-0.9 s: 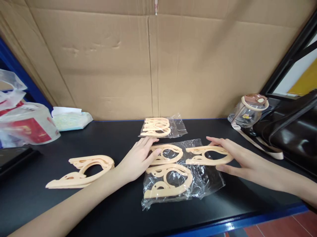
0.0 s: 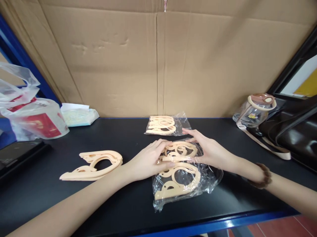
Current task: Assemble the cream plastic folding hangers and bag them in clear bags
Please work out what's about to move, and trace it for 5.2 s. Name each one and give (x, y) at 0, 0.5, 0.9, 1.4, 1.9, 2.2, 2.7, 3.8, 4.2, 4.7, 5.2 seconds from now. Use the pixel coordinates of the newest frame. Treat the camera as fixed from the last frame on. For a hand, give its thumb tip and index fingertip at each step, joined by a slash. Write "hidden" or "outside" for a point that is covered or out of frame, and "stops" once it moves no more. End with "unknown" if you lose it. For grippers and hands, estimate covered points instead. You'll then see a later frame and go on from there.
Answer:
clear plastic bag: (185, 175) (179, 169) (179, 167) (179, 168) (181, 169) (182, 172) (182, 172) (182, 172) (183, 173) (183, 176) (182, 176)
cream folding hanger: (179, 152) (173, 149) (170, 151) (167, 152) (167, 155) (170, 154) stops
cream folding hanger: (95, 165) (95, 165) (95, 165) (95, 165) (95, 165) (95, 165) (100, 161) (221, 135) (230, 172) (202, 179) (196, 181)
left hand: (176, 164)/(174, 144) (168, 152)/(167, 136) (153, 138)/(156, 139) (159, 144)/(161, 143) (159, 142)/(162, 137) (108, 157)/(114, 138) (100, 160)/(101, 147) (185, 154)/(184, 127) (151, 194)/(156, 162) (154, 202)/(158, 168) (154, 205)/(158, 167)
right hand: (187, 159)/(182, 129) (193, 139)/(193, 125) (192, 141)/(188, 135) (190, 144)/(184, 136) (192, 147)/(184, 134) (207, 163)/(205, 156) (221, 193)/(222, 193) (219, 151)/(220, 118) (232, 184)/(219, 152) (212, 196)/(197, 161) (216, 184)/(203, 158)

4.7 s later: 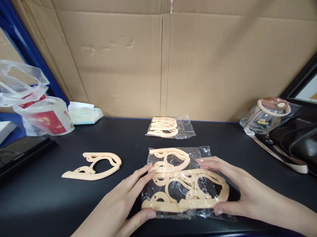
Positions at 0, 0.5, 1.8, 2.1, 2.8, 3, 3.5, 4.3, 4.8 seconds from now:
cream folding hanger: (203, 188) (195, 189) (171, 188) stops
cream folding hanger: (96, 166) (96, 166) (96, 166) (98, 164) (188, 148) (186, 147) (233, 145) (190, 161) (185, 163)
right hand: (213, 208)/(198, 168) (218, 195)/(205, 165) (232, 214)/(218, 182) unknown

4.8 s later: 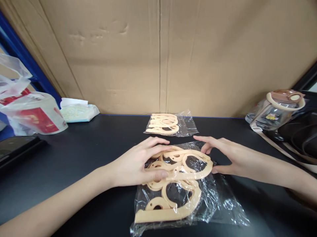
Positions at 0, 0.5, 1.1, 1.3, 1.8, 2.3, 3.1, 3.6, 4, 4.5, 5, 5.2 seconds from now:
clear plastic bag: (180, 187) (178, 187) (177, 188) (177, 187) (178, 187) (182, 180) (175, 171) (172, 175) (167, 174) (155, 149) (174, 101) (169, 118)
cream folding hanger: (187, 165) (172, 170) (167, 172) (167, 172) (167, 172) hidden hidden hidden hidden hidden hidden hidden
left hand: (168, 172)/(176, 148) (169, 188)/(180, 152) (169, 194)/(181, 153) (169, 195)/(182, 154) (171, 194)/(185, 159) outside/(206, 204) (196, 221)/(212, 215) (192, 224)/(205, 207) (190, 223)/(192, 185) (156, 163)/(167, 150) (176, 111)/(182, 104) (174, 124)/(183, 121)
right hand: (209, 169)/(193, 139) (196, 170)/(185, 140) (204, 163)/(187, 141) (203, 161)/(187, 142) (209, 144)/(203, 132) (205, 155)/(199, 126) (188, 192)/(171, 156) (191, 152)/(180, 137) (192, 122)/(190, 116) (173, 129)/(168, 118) (170, 139)/(164, 132) (172, 140)/(164, 135)

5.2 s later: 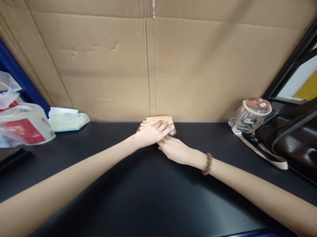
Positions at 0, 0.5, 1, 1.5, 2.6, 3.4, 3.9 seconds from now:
clear plastic bag: (158, 126) (154, 128) (153, 127) (153, 127) (155, 128) (156, 127) (155, 169)
left hand: (162, 131)/(171, 128) (157, 140)/(165, 130) (159, 164)/(168, 148) (155, 170)/(157, 153) (140, 133)/(141, 130) (151, 119)/(154, 120) (144, 154)/(144, 136)
right hand: (160, 147)/(153, 142) (166, 169)/(159, 168) (173, 157)/(172, 143) unknown

